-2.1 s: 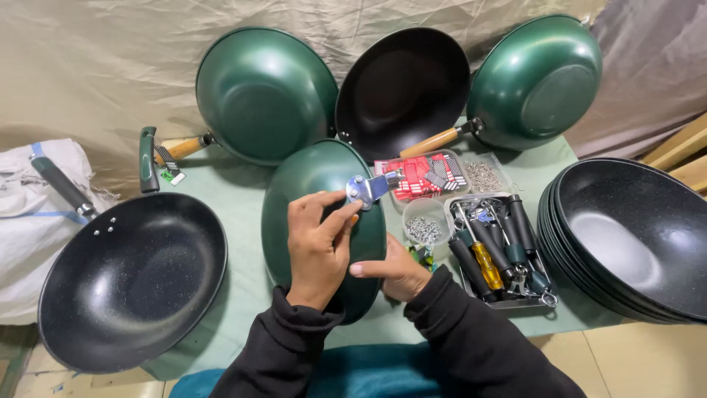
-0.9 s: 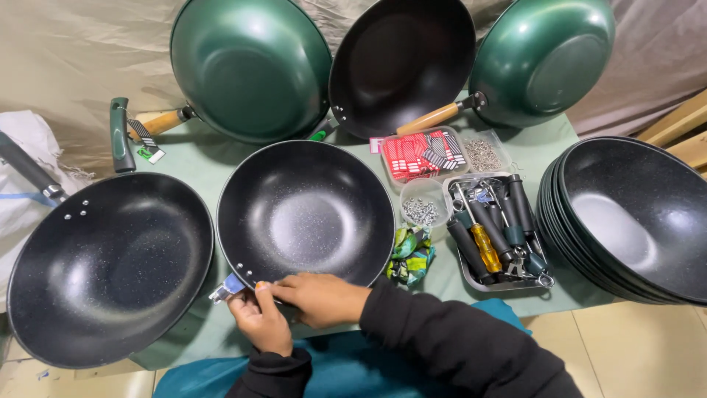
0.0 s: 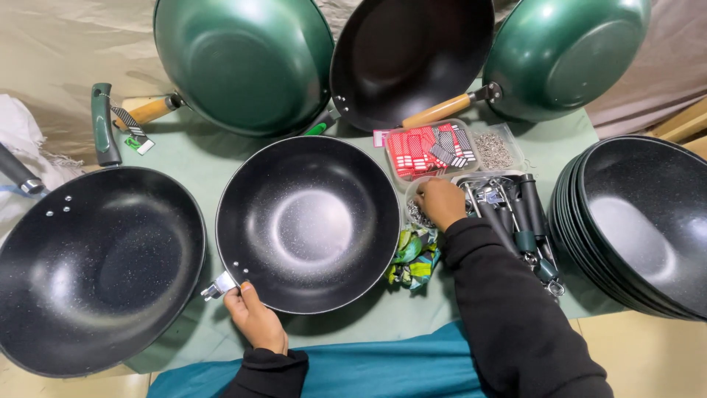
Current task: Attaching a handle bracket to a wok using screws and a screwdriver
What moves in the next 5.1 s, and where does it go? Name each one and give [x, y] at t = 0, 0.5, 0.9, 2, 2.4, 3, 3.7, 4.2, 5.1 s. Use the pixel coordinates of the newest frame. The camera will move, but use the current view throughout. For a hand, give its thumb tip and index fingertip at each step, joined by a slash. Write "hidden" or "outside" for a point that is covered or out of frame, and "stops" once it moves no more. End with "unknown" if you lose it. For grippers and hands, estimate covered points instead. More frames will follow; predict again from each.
small silver screw: hidden hidden hidden hidden [256, 321] [253, 304] [249, 290] [245, 287] [257, 274]
left hand: [243, 288]/[246, 286] [244, 288]/[246, 286] [243, 288]/[246, 286] [234, 295]/[239, 283] [246, 299]/[262, 303] [246, 296]/[265, 293] [244, 291]/[254, 291] [252, 288]/[259, 292] [249, 299]/[237, 291]
right hand: [415, 199]/[423, 196] [422, 200]/[425, 197] [421, 206]/[424, 210] [411, 190]/[410, 193] [261, 318]/[259, 313] [254, 324]/[253, 327] [255, 299]/[259, 296] [250, 296]/[242, 292] [256, 275]/[253, 268]

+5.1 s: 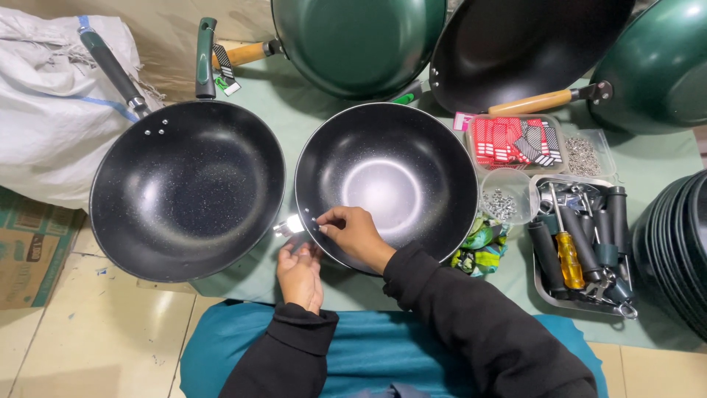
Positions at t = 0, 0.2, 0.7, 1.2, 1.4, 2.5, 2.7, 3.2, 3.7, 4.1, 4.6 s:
green wok with black interior and metal bracket: [386, 188] [386, 188] [386, 188] [386, 188] [385, 189] [387, 194] [383, 193] [407, 156] [398, 185] [384, 190] [396, 190]
left hand: [306, 251]/[295, 241] [305, 245]/[296, 242] [307, 235]/[305, 231] [311, 231]/[308, 230] [309, 232]/[308, 230] [313, 232]/[311, 231] [319, 223]/[315, 221] [468, 174]/[462, 166] [500, 175]/[488, 174] [468, 178]/[474, 173] [475, 175]/[479, 173]
right hand: [321, 228]/[318, 221] [318, 226]/[315, 220] [318, 228]/[316, 222] [318, 229]/[316, 224] [318, 239]/[315, 227] [338, 253]/[323, 230] [344, 246]/[329, 222] [464, 192]/[466, 160] [476, 197]/[471, 182] [459, 205]/[454, 194] [468, 196]/[465, 187]

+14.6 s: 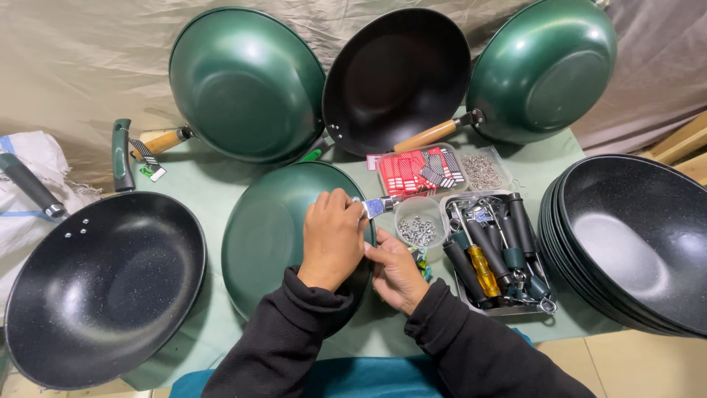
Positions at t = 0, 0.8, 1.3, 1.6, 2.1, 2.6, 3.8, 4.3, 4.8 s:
green wok with black interior and metal bracket: [298, 247] [295, 244] [290, 239] [293, 240] [297, 231] [295, 215] [308, 238] [316, 242] [312, 244]
left hand: [362, 224]/[356, 219] [360, 218]/[356, 219] [359, 222]/[354, 212] [339, 207]/[353, 200] [215, 221]/[213, 206] [197, 227]/[207, 223] [212, 255]/[222, 242] [243, 282]/[226, 261] [242, 286]/[223, 266]
right hand: [359, 242]/[356, 229] [359, 241]/[355, 227] [358, 236]/[354, 217] [358, 227]/[353, 214] [370, 207]/[367, 208] [381, 199]/[375, 203] [403, 187]/[397, 170] [391, 196]/[390, 192] [393, 215]/[395, 218]

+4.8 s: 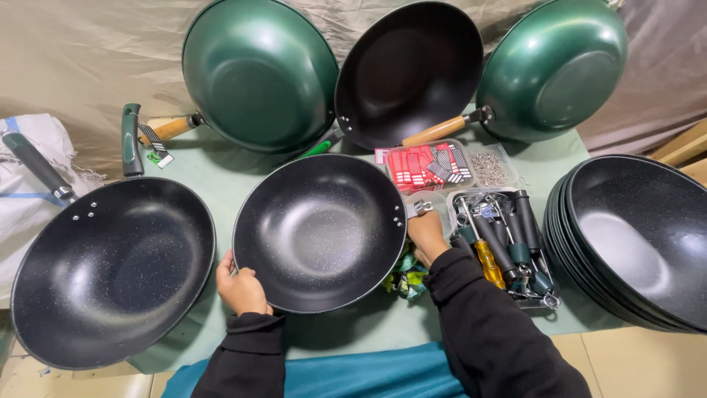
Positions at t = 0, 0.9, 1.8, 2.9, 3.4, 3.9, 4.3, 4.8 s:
yellow-handled screwdriver: [484, 252] hidden hidden [368, 199] [293, 202] [339, 216] [350, 217] [349, 215]
left hand: [250, 273]/[231, 252] [243, 263]/[226, 244] [419, 232]/[426, 218] [371, 214]/[368, 208] [292, 220]/[286, 209] [332, 222]/[330, 219] [344, 222]/[340, 219] [337, 228]/[332, 217]
right hand: [402, 207]/[403, 210] [455, 205]/[451, 195] [476, 219]/[478, 220] [419, 192]/[420, 187] [392, 209]/[396, 202] [402, 205]/[396, 202] [409, 208]/[398, 202] [405, 213]/[397, 202]

